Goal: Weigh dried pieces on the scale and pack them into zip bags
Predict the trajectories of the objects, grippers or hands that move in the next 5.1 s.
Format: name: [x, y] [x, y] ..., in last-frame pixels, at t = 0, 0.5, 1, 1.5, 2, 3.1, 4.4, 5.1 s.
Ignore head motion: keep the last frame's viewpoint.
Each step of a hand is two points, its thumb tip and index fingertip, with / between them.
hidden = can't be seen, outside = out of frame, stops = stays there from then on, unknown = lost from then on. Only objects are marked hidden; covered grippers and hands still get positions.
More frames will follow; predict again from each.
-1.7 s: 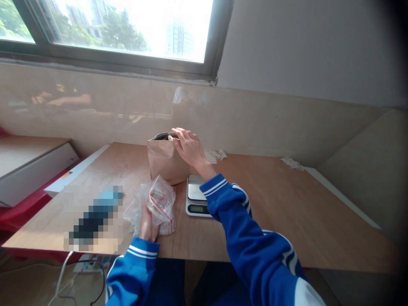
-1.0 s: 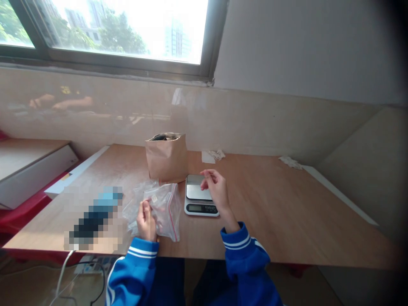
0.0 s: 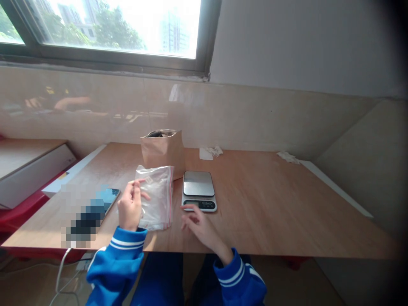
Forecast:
clear zip bag with red seal: [155, 196] [156, 197] [158, 205] stops
left hand: [141, 185]/[144, 181] [160, 195]/[157, 180] [165, 207]/[163, 189] [164, 207]/[163, 195] [163, 195]/[161, 194] [168, 131]/[165, 135] [198, 159]/[202, 156] unknown
right hand: [183, 216]/[181, 209] [211, 209]/[203, 204] [217, 203]/[209, 198] [258, 188]/[260, 182] stops

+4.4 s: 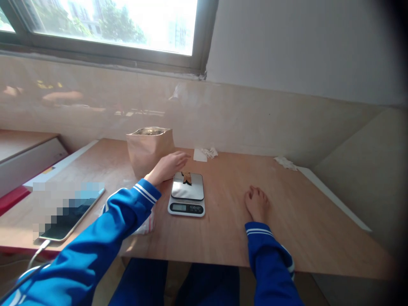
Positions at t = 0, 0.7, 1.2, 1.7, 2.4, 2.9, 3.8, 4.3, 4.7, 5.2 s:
curved tan dried peel piece: hidden hidden hidden hidden [156, 128] [187, 169] [180, 187] stops
broad brown dried peel piece: hidden hidden hidden hidden hidden hidden hidden hidden [156, 121] [193, 188]

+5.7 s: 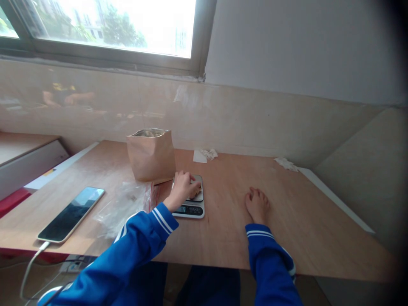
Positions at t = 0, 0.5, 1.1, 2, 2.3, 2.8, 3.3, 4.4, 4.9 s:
clear zip bag with red seal: [129, 203] [129, 203] [129, 203] [126, 206] [144, 184] [143, 188] [149, 189] stops
curved tan dried peel piece: [180, 189] [180, 189] [180, 189] [180, 189] [180, 189] [180, 189] [180, 189] [160, 177] [152, 198]
broad brown dried peel piece: [195, 191] [193, 191] [193, 191] [193, 191] [193, 191] [196, 192] [158, 189] [157, 192] [159, 193]
left hand: [199, 182]/[193, 181] [156, 193]/[160, 190] [150, 213]/[151, 197] [126, 196]/[134, 181] [134, 180]/[145, 170] [133, 185]/[139, 175] [142, 186]/[144, 175] stops
right hand: [250, 195]/[252, 189] [250, 195]/[252, 190] [250, 197]/[251, 190] [160, 201]/[159, 201] [189, 217]/[188, 208] [192, 197]/[200, 185] [171, 186]/[173, 171] [178, 179]/[182, 170] [185, 182]/[183, 177]

